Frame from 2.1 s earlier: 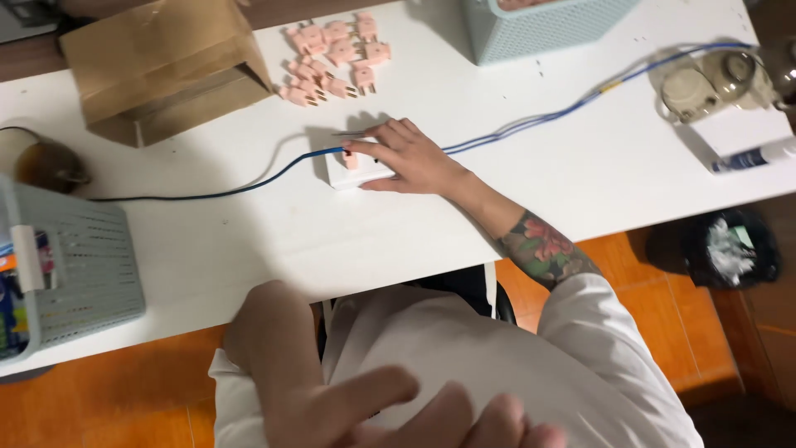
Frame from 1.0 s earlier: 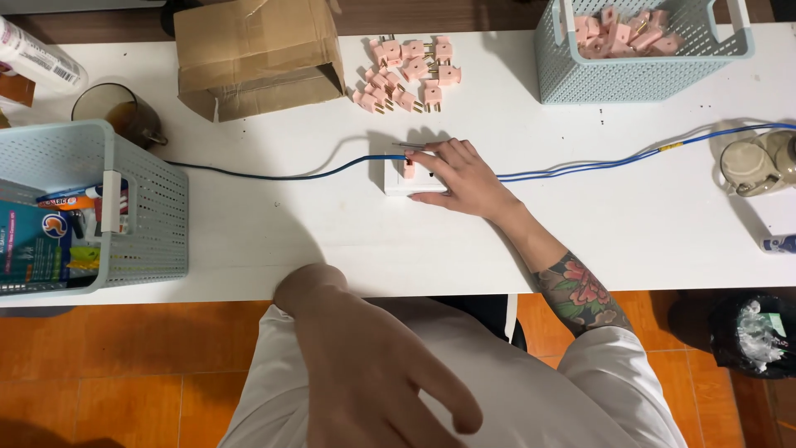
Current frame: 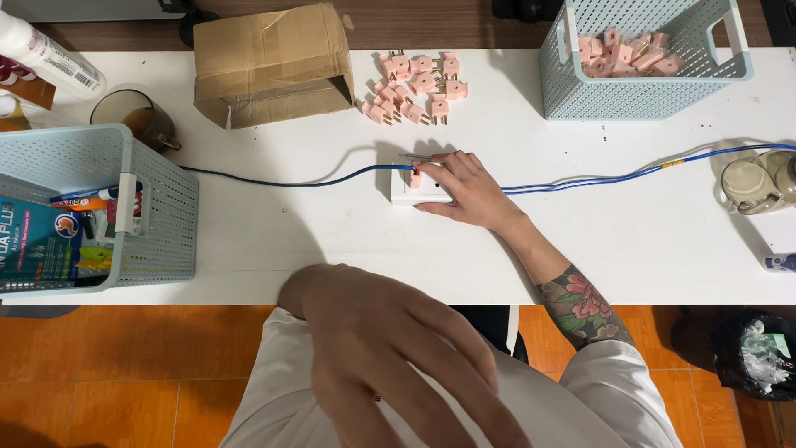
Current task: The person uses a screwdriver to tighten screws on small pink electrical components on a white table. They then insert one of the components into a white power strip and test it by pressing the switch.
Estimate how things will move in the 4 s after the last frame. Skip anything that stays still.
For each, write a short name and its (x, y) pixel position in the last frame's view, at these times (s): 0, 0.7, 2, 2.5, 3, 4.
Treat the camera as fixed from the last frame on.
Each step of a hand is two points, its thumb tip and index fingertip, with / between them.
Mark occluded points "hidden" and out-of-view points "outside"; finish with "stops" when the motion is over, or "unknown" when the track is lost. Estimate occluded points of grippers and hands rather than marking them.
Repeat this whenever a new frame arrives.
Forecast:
left hand: outside/(425, 432) outside outside outside outside outside/(490, 445)

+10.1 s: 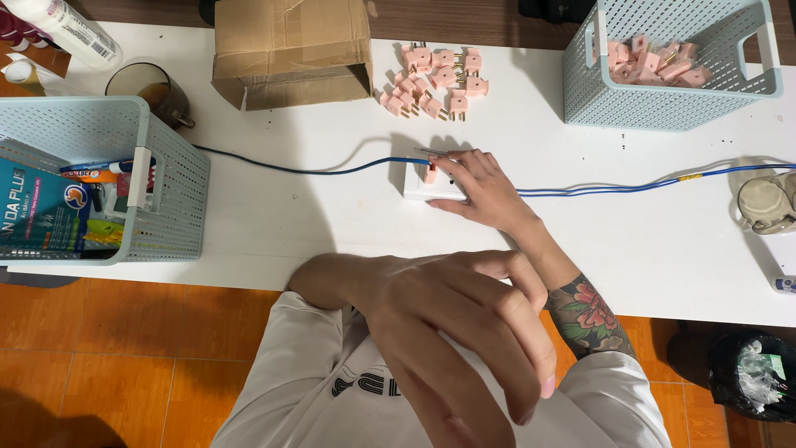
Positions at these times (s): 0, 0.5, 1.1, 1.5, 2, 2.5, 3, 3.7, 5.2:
left hand: outside/(503, 442) outside/(502, 444) outside/(511, 443) outside/(511, 446) outside (483, 442)/(497, 438) (497, 442)/(508, 442) outside/(500, 445) outside/(507, 447)

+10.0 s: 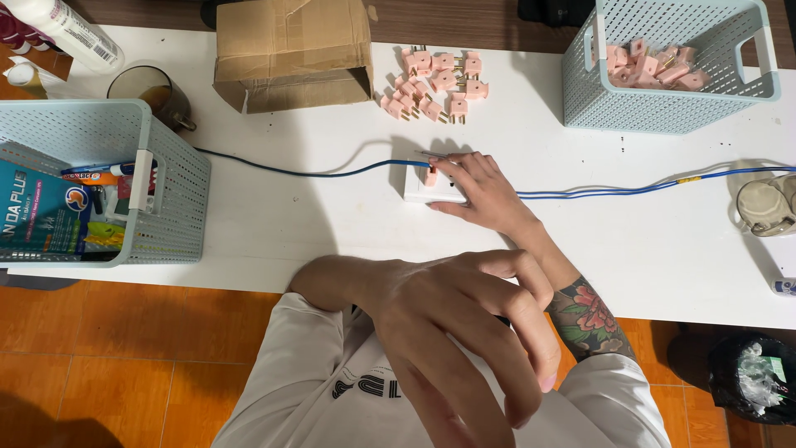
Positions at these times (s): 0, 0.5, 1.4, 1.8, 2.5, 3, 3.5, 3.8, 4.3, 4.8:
left hand: outside/(506, 445) outside/(508, 447) outside/(508, 447) outside outside outside outside outside outside/(512, 446) outside

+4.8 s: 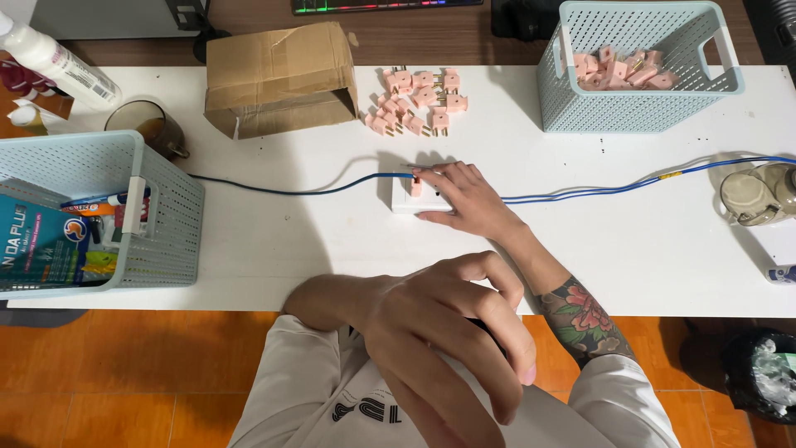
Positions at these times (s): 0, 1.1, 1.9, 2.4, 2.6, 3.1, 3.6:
left hand: outside/(498, 445) (464, 413)/(497, 427) (461, 399)/(498, 431) (495, 437)/(504, 424) (468, 436)/(499, 429) (475, 429)/(491, 422) (467, 436)/(493, 433)

